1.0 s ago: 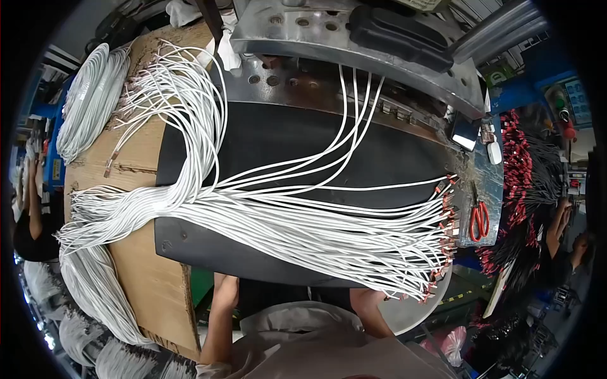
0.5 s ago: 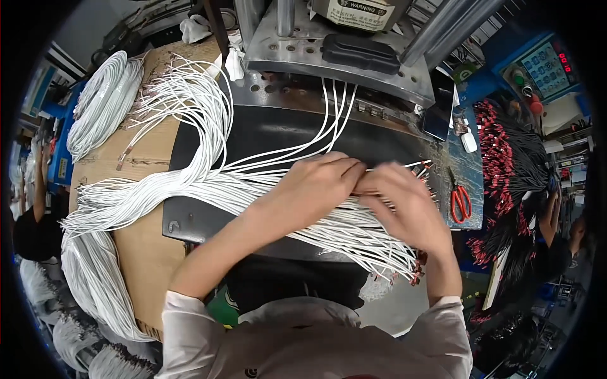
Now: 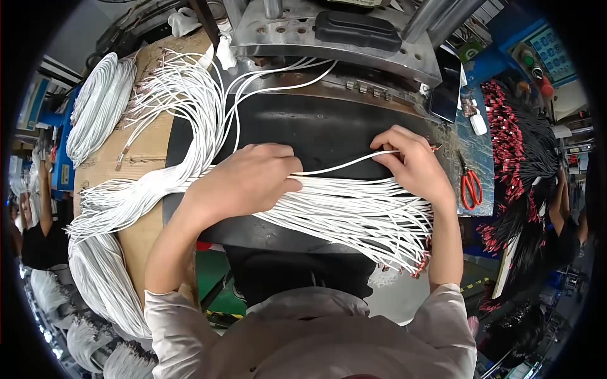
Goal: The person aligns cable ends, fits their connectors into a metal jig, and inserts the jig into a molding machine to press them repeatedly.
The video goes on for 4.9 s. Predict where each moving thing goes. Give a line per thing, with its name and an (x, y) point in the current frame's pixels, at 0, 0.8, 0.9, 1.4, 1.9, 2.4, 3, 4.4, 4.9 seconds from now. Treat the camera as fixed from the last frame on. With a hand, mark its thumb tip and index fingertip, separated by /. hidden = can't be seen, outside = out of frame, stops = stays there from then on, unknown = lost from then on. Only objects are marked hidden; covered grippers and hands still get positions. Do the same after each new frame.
bunch of four white cables: (270, 81) (270, 81) (270, 81) (270, 81) (270, 81) (270, 81) (270, 81) (270, 81) (252, 82)
bunch of four white cables: (337, 168) (378, 154) (390, 170) (320, 195) (341, 193) (344, 188) (343, 191) (365, 184) (369, 173)
metal jig bar: (368, 89) (368, 89) (368, 89) (366, 89) (363, 104) (350, 107) (357, 109) (358, 127) (369, 130)
left hand: (294, 181)/(293, 165) (315, 145)/(309, 154) (371, 179)/(361, 190) (369, 151)/(373, 154) (359, 161)/(360, 154) (361, 156)/(360, 149) (358, 153)/(353, 148) (337, 137)/(330, 133) (335, 92)/(342, 74)
right hand: (379, 153)/(380, 144) (452, 166)/(448, 167) (464, 155)/(456, 152) (379, 109)/(383, 91) (379, 123)/(374, 120) (372, 126)/(359, 124) (376, 127)/(365, 122) (375, 133)/(374, 119) (393, 67)/(392, 59)

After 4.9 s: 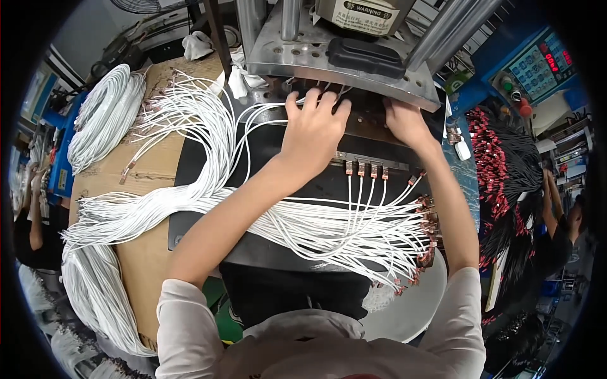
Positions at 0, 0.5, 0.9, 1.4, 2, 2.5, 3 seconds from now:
bunch of four white cables: (365, 202) (365, 202) (365, 202) (364, 193) (322, 149) (333, 117) (333, 117)
left hand: (335, 125)/(341, 109) (341, 103)/(341, 98) (182, 110)/(178, 93) (377, 227)/(372, 200) (351, 108)/(338, 110) (348, 181)/(341, 150) (236, 268)/(242, 263)
right hand: (385, 102)/(384, 94) (374, 80)/(376, 73) (395, 127)/(397, 118) (399, 166)/(396, 153) (380, 72)/(370, 67) (376, 207)/(362, 181) (376, 285)/(369, 270)

